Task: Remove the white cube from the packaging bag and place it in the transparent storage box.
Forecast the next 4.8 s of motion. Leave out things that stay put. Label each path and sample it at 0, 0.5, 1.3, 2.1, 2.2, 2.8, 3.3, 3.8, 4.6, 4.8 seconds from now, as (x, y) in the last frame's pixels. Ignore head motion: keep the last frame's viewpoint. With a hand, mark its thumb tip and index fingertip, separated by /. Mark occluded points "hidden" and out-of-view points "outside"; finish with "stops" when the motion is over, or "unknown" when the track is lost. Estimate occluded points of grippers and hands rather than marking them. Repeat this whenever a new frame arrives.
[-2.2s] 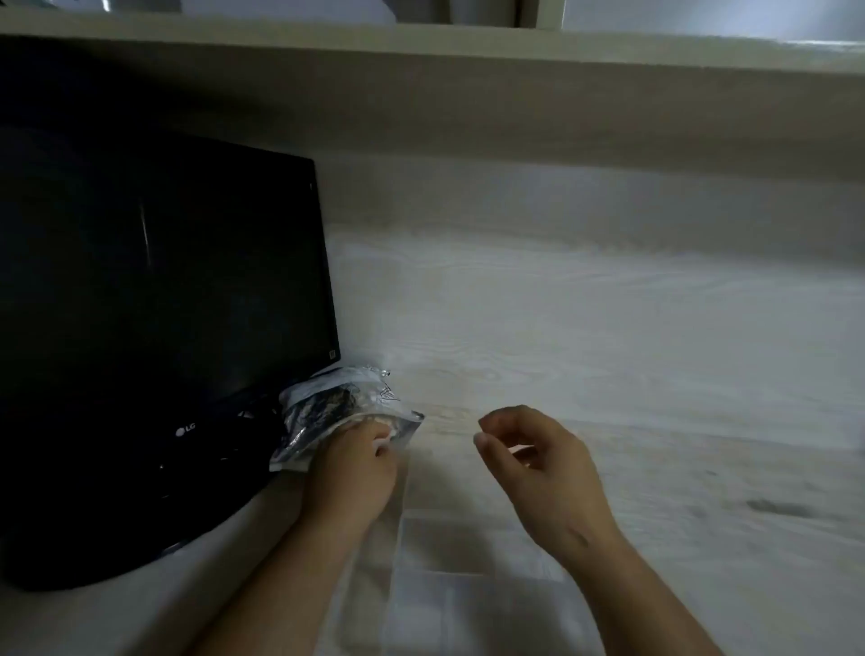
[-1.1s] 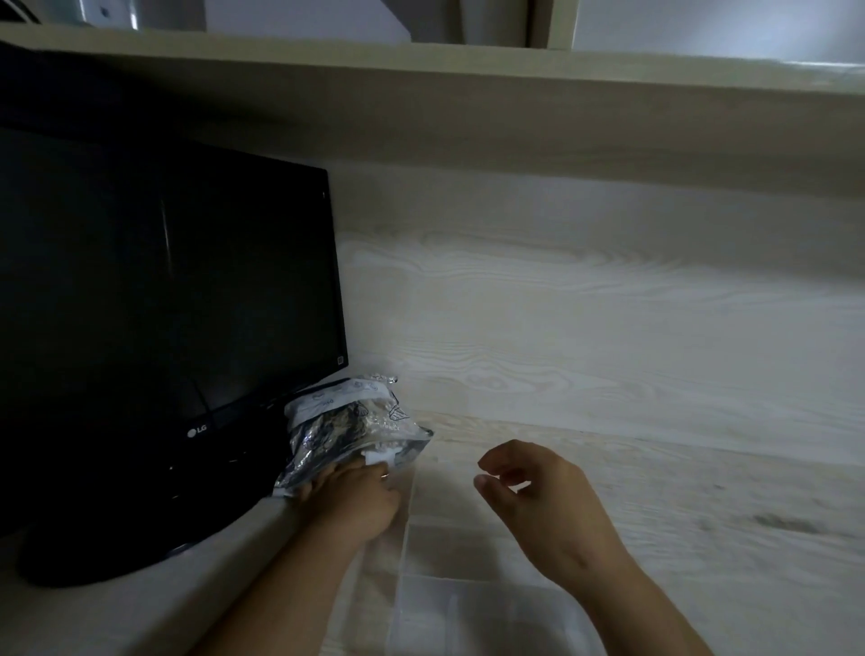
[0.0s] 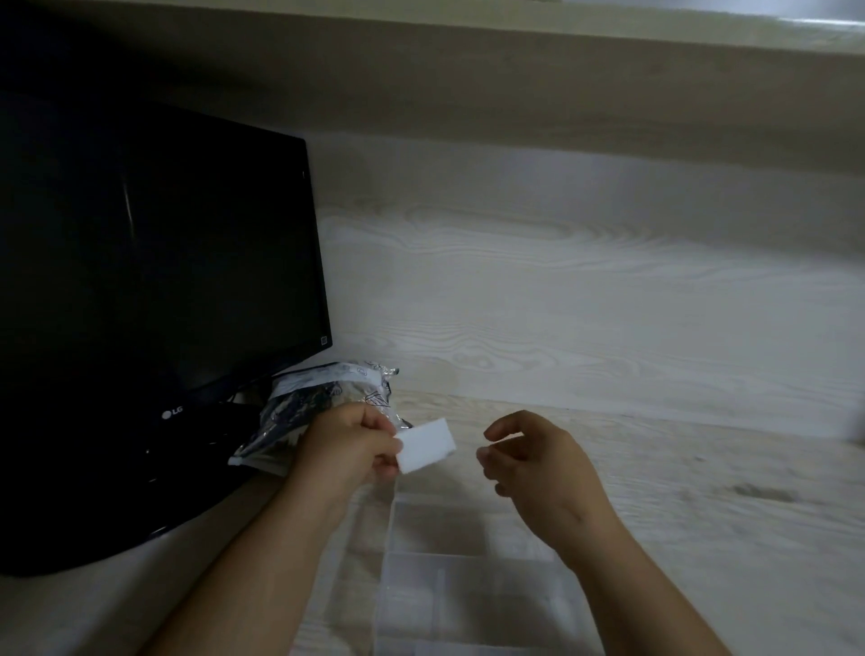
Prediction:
white square pad: (424, 445) (453, 457) hidden hidden (414, 536) stops
left hand: (396, 452)/(392, 439) (434, 485)/(427, 466) (410, 517)/(419, 510) (407, 517)/(403, 523) (409, 488)/(403, 498) (349, 472)/(355, 474) (351, 454)/(369, 435) (374, 465)/(399, 423) (368, 472)/(402, 429) (367, 469)/(402, 433)
right hand: (481, 447)/(484, 441) (474, 460)/(484, 454) (437, 521)/(418, 524) (449, 522)/(422, 523) (452, 513)/(425, 512) (454, 506)/(428, 509) (449, 505)/(428, 507) stops

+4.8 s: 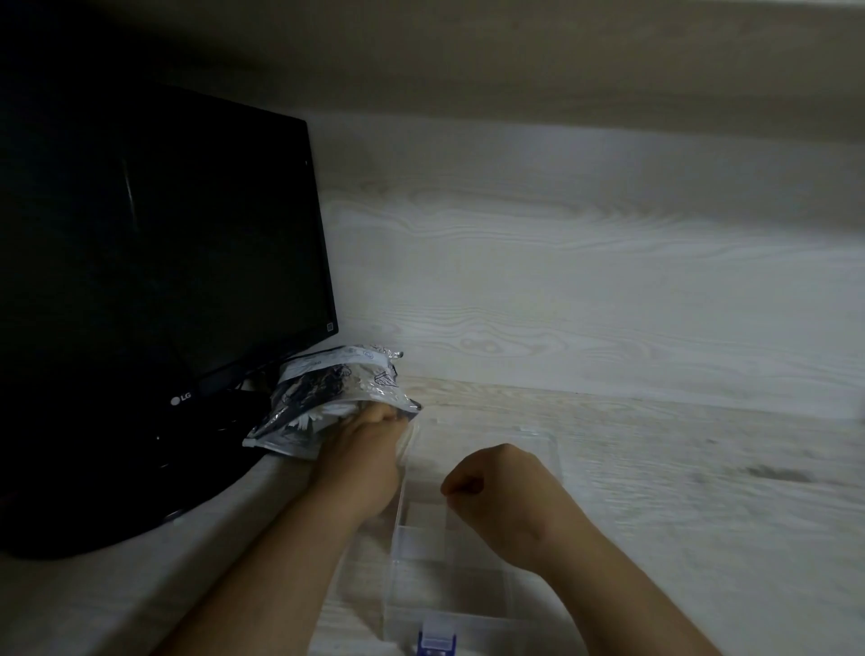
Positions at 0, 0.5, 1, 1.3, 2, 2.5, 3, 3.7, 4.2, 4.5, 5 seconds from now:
white square pad: hidden hidden hidden hidden hidden hidden hidden hidden hidden (391, 455) (449, 417)
left hand: (377, 453)/(410, 417) (380, 460)/(407, 405) (372, 451)/(389, 399) (372, 453)/(391, 397) (349, 458)/(348, 443) (352, 442)/(343, 439) (362, 419)/(365, 421) (345, 424)/(352, 415) (351, 413)/(357, 400) (370, 413)/(373, 416) (418, 431)/(414, 413)
right hand: (456, 485)/(437, 487) (460, 485)/(444, 492) (457, 483)/(438, 491) (458, 485)/(440, 495) (464, 485)/(450, 494) (455, 495)/(446, 493) (455, 495)/(445, 491) (452, 498)/(443, 493) (450, 496)/(444, 490) (456, 485)/(446, 484) (478, 426)/(484, 429)

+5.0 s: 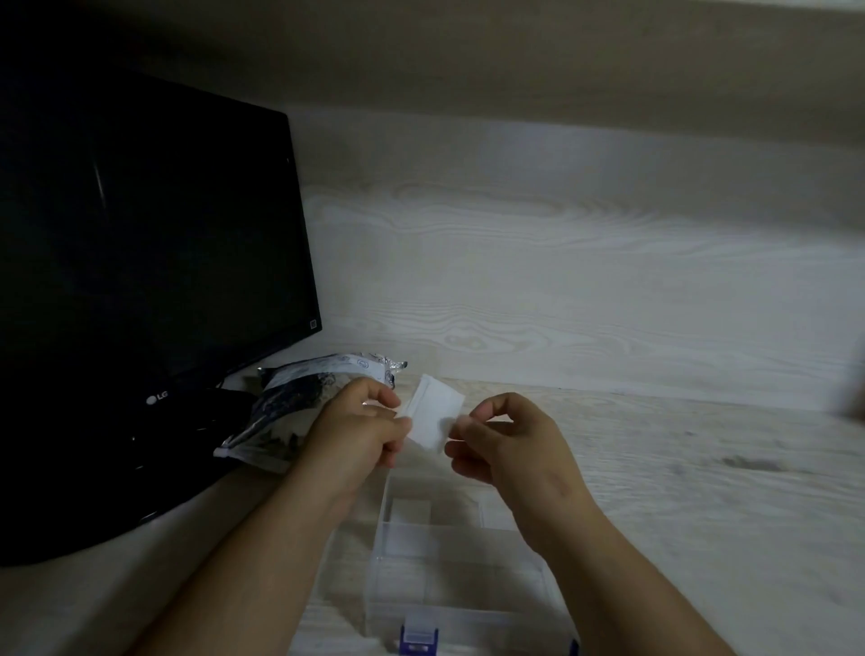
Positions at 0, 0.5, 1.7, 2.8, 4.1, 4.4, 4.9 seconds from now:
white square pad: (432, 413) (453, 421) (409, 503) (411, 509) stops
left hand: (402, 427)/(398, 409) (427, 428)/(432, 430) (404, 491)/(410, 478) (340, 430)/(344, 445) (350, 438)/(346, 423) (340, 440)/(341, 428) (342, 419)/(349, 422)
right hand: (461, 421)/(467, 424) (465, 430)/(477, 429) (433, 504)/(417, 500) (458, 484)/(429, 487) (450, 487)/(423, 488) stops

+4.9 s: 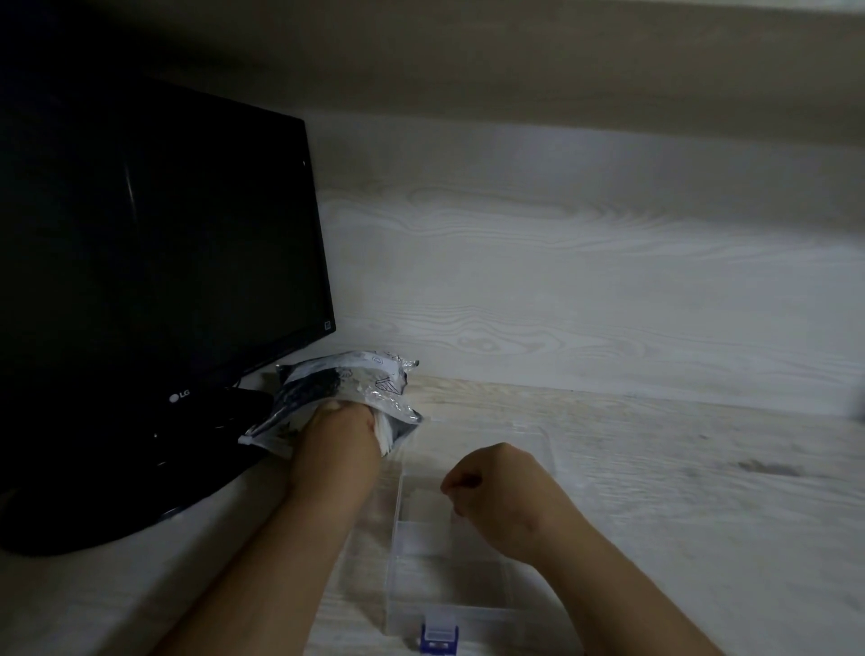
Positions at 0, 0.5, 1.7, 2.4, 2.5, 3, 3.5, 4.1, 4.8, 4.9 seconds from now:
white square pad: hidden hidden (436, 461) (422, 504) stops
left hand: (357, 419)/(364, 422) (371, 422)/(369, 432) (420, 465)/(414, 452) (412, 493)/(421, 486) (414, 495)/(421, 491) (410, 470)/(411, 480) (357, 413)/(348, 407) (350, 412)/(356, 408) (355, 413)/(360, 411) (361, 413)/(367, 405)
right hand: (462, 485)/(437, 485) (460, 484)/(437, 486) (456, 462)/(455, 463) (439, 506)/(426, 500) (438, 506)/(428, 497) (458, 500)/(443, 506) (455, 478)/(439, 488) (452, 479)/(440, 491) stops

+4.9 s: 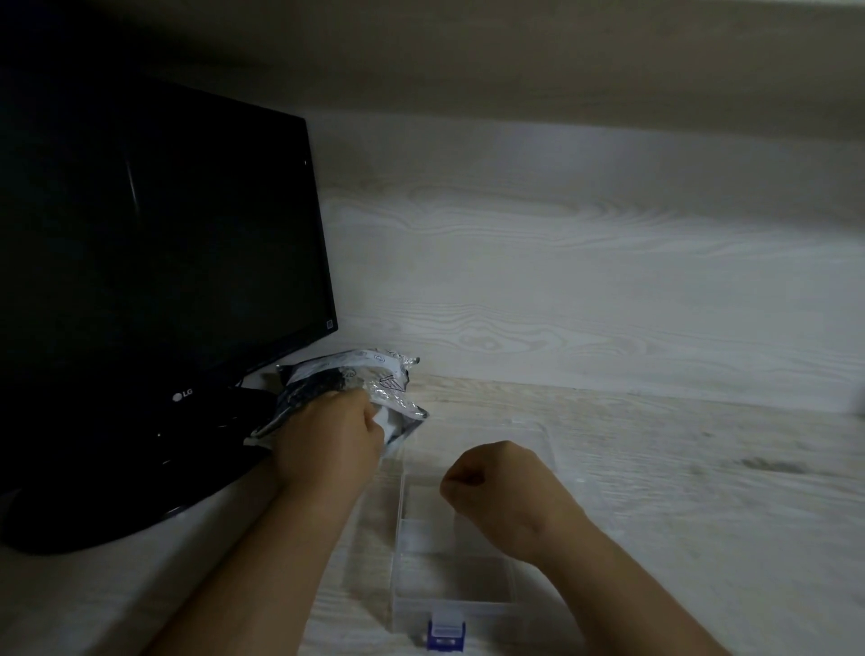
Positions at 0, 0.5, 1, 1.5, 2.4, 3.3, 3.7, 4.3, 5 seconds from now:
white square pad: (383, 425) (414, 425) (454, 433) (458, 435) (461, 436) (455, 441) (446, 448) (431, 499) (436, 509)
left hand: (363, 411)/(370, 404) (384, 410)/(396, 400) (425, 417)/(434, 401) (431, 429)/(440, 417) (436, 426)/(442, 413) (435, 421)/(438, 406) (429, 442)/(414, 428) (421, 489)/(428, 478) (426, 508)/(429, 500)
right hand: (450, 477)/(442, 489) (462, 438)/(456, 433) (466, 434)/(476, 433) (480, 433)/(482, 435) (481, 406)/(485, 415) (465, 440)/(474, 439) (467, 449)/(466, 441) (451, 497)/(437, 495) (454, 503)/(441, 508)

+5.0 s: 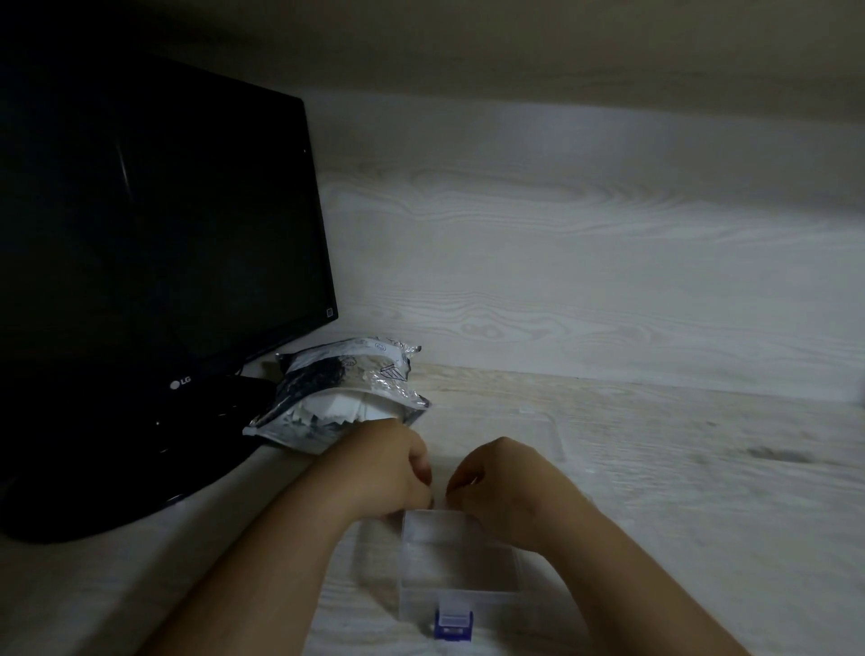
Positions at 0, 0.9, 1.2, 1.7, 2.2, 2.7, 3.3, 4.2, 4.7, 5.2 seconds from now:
white square pad: hidden hidden hidden hidden (386, 462) (414, 420) (446, 429) (436, 478) (435, 487) (442, 491)
left hand: (428, 497)/(432, 489) (368, 453)/(412, 443) (371, 450)/(405, 440) (385, 452)/(392, 443) (386, 450)/(387, 444) (396, 406)/(408, 407) (424, 424)/(430, 425) (426, 461)/(424, 444) (419, 466)/(422, 464) (437, 497)/(432, 476)
right hand: (457, 491)/(444, 497) (473, 447)/(462, 466) (471, 448)/(462, 467) (469, 449)/(462, 467) (476, 450)/(467, 470) (468, 441)/(467, 444) (459, 443)/(471, 437) (457, 470)/(452, 461) (458, 483)/(440, 467) (455, 487)/(444, 466)

